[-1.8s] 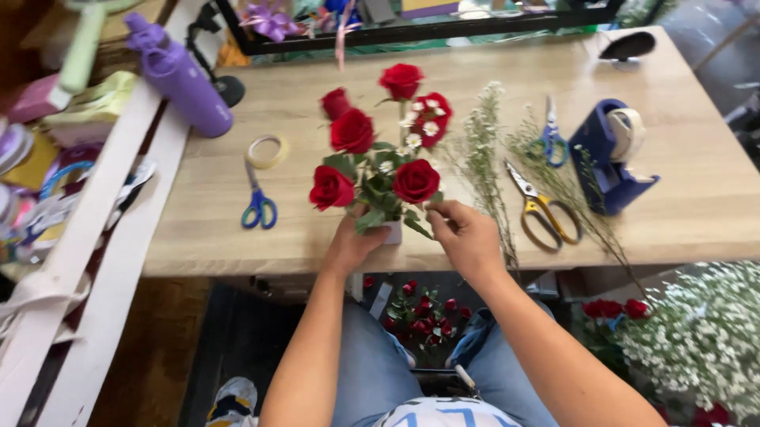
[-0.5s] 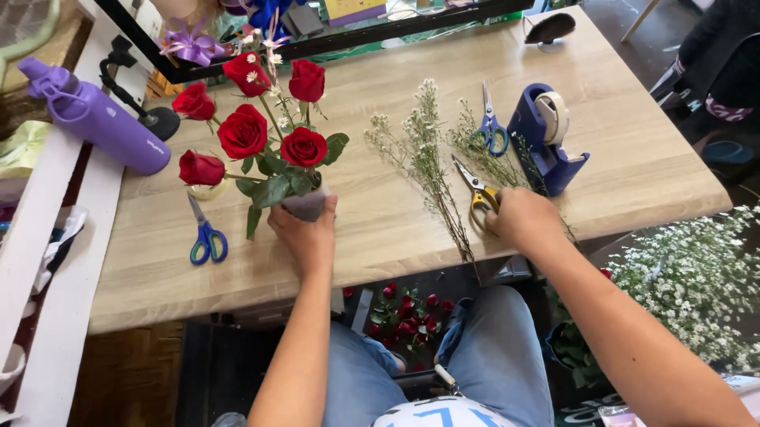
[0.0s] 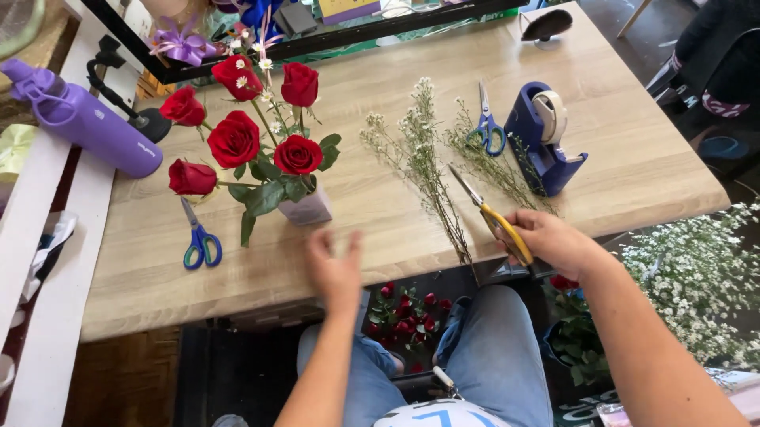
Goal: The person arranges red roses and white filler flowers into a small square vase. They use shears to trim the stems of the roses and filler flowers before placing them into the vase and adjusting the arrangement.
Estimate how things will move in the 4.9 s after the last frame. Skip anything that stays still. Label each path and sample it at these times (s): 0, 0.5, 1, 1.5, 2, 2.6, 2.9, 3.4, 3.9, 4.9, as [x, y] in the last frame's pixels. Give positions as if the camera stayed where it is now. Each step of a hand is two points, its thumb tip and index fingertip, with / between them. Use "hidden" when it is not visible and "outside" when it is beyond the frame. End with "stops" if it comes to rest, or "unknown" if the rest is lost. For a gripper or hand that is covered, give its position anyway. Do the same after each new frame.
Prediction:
small square vase of red roses: [304, 203] [304, 203] [304, 203] [304, 203] [304, 203] [304, 203] [304, 203] [304, 203] [304, 203] [333, 221]
yellow-handled shears: [489, 215] [498, 246] [457, 242] [443, 241] [458, 241] [474, 204] [474, 210] stops
bushy white filler flower branch: [425, 166] [420, 142] [412, 171] stops
small white flower sprig: hidden hidden [401, 106] [393, 103] [399, 86] [365, 174] [181, 284] [139, 292] [200, 191] [142, 224]
left hand: [361, 233]/[331, 233] [440, 175]/[431, 173] [406, 173]/[404, 169] [406, 170]/[407, 167] [400, 160]/[403, 156] [379, 237]/[373, 228] [298, 281]/[296, 276] [228, 291]/[232, 288] [270, 223]/[266, 223] [254, 230]/[257, 230]
right hand: [501, 231]/[496, 233] [498, 257]/[487, 271] [471, 245]/[451, 268] [461, 239]/[441, 268] [458, 252]/[463, 252] [460, 215]/[470, 205] [346, 277]/[340, 248] [340, 306]/[336, 300] [309, 242]/[317, 199] [316, 237]/[328, 183]

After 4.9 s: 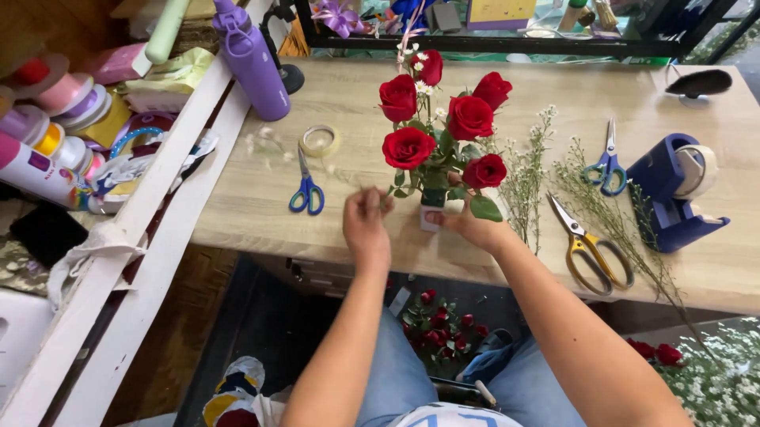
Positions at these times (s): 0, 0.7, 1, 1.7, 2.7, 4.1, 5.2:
small square vase of red roses: [435, 209] [433, 209] [433, 210] [432, 210] [433, 211] [415, 199] [418, 201]
bushy white filler flower branch: [526, 184] [526, 184] [526, 184] [526, 184] [526, 184] [526, 184] [550, 175]
small white flower sprig: [291, 158] [375, 112] [380, 118] [388, 114] [401, 115] [382, 73] [382, 73]
left hand: [375, 193]/[376, 194] [420, 182]/[414, 176] [413, 186]/[409, 185] [412, 194]/[405, 192] [417, 189]/[417, 188] [419, 210]/[408, 186] [535, 195]/[519, 193]
right hand: [422, 217]/[444, 172] [420, 217]/[441, 171] [419, 217]/[437, 172] [422, 215]/[440, 172] [424, 219]/[441, 174] [518, 258]/[523, 237] [592, 261]/[602, 256]

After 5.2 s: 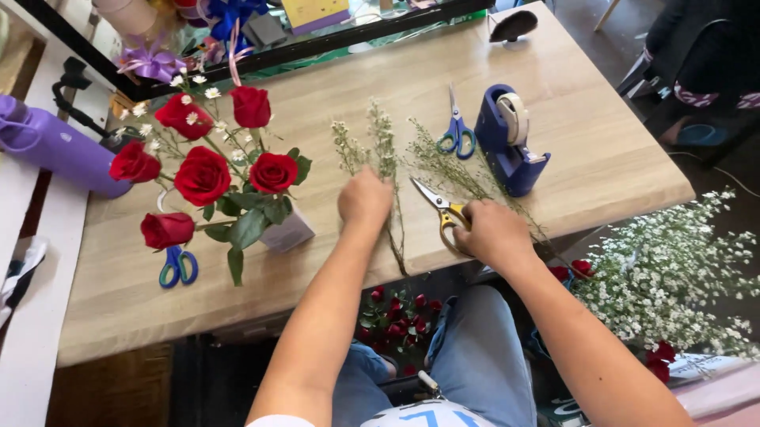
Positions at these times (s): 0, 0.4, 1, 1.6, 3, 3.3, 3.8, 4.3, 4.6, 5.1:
yellow-handled shears: [448, 211] [461, 220] [525, 265] [524, 264] [481, 245] [489, 228] [443, 224] [440, 214] stops
bushy white filler flower branch: [380, 168] [370, 186] [354, 186] stops
long green filler flower branch: [469, 180] [469, 180] [473, 191] [459, 157] [437, 164] [441, 189] stops
forked white flower sprig: hidden hidden hidden hidden [380, 106] [364, 94] [392, 103] [410, 175] [398, 155] [413, 163]
left hand: [391, 184]/[381, 185] [365, 185]/[354, 185] [458, 174]/[450, 194] [442, 156]/[443, 151] [405, 141]/[406, 141] [386, 126]/[387, 125] [412, 154]/[409, 150] [413, 216]/[417, 208] [401, 198]/[409, 192] [418, 201]/[421, 196]
right hand: [455, 230]/[466, 220] [471, 231]/[466, 225] [525, 290]/[512, 272] [514, 280]/[510, 275] [467, 254]/[483, 272] [490, 244]/[502, 236] [453, 244]/[460, 224] [424, 254]/[421, 254] [422, 321]/[422, 318] [419, 267]/[424, 257]

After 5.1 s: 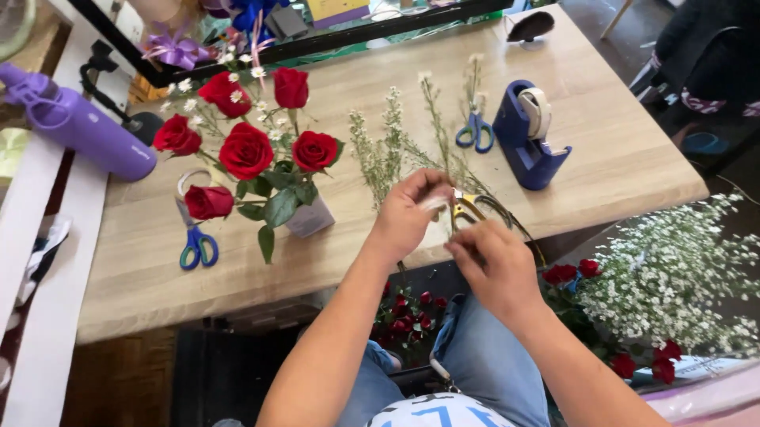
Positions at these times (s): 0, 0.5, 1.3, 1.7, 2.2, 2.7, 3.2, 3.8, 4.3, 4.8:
forked white flower sprig: [445, 148] [450, 161] [406, 231] [402, 253] [482, 141] [248, 10] [228, 70] [239, 80] [249, 95] [258, 89]
left hand: [449, 185]/[451, 181] [454, 201]/[457, 195] [412, 288]/[411, 279] [402, 309]/[402, 301] [308, 246]/[303, 234] [300, 221]/[296, 206] [302, 223]/[297, 207] [301, 224]/[291, 203] stops
right hand: [447, 250]/[453, 241] [457, 257]/[448, 251] [433, 266]/[430, 258] [401, 272]/[401, 258] [446, 168]/[441, 169] outside [230, 87]/[223, 74] [243, 104]/[243, 106] [256, 118]/[258, 119] [269, 119]/[292, 114]

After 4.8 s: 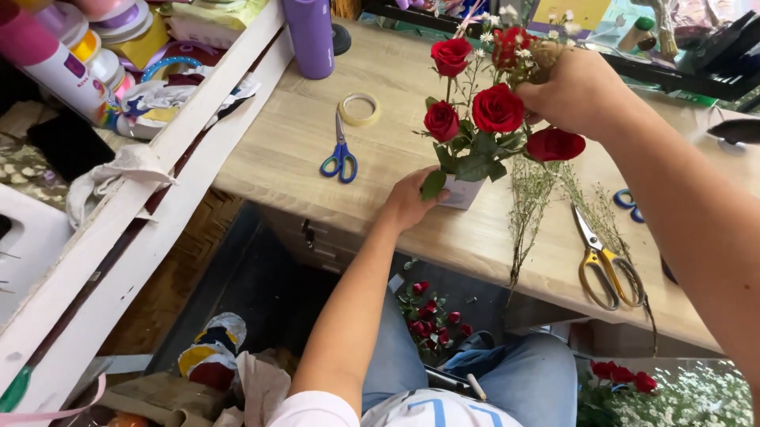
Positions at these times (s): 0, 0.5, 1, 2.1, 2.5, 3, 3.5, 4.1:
forked white flower sprig: [528, 59] [534, 58] [535, 60] [532, 67] [527, 72] [540, 78] stops
right hand: [523, 89]/[539, 95] [522, 97]/[532, 108] [522, 104]/[529, 110] [520, 125]/[538, 124] [526, 136]/[549, 125] [575, 70]/[547, 43] [554, 44]/[559, 38] [509, 43]/[536, 54]

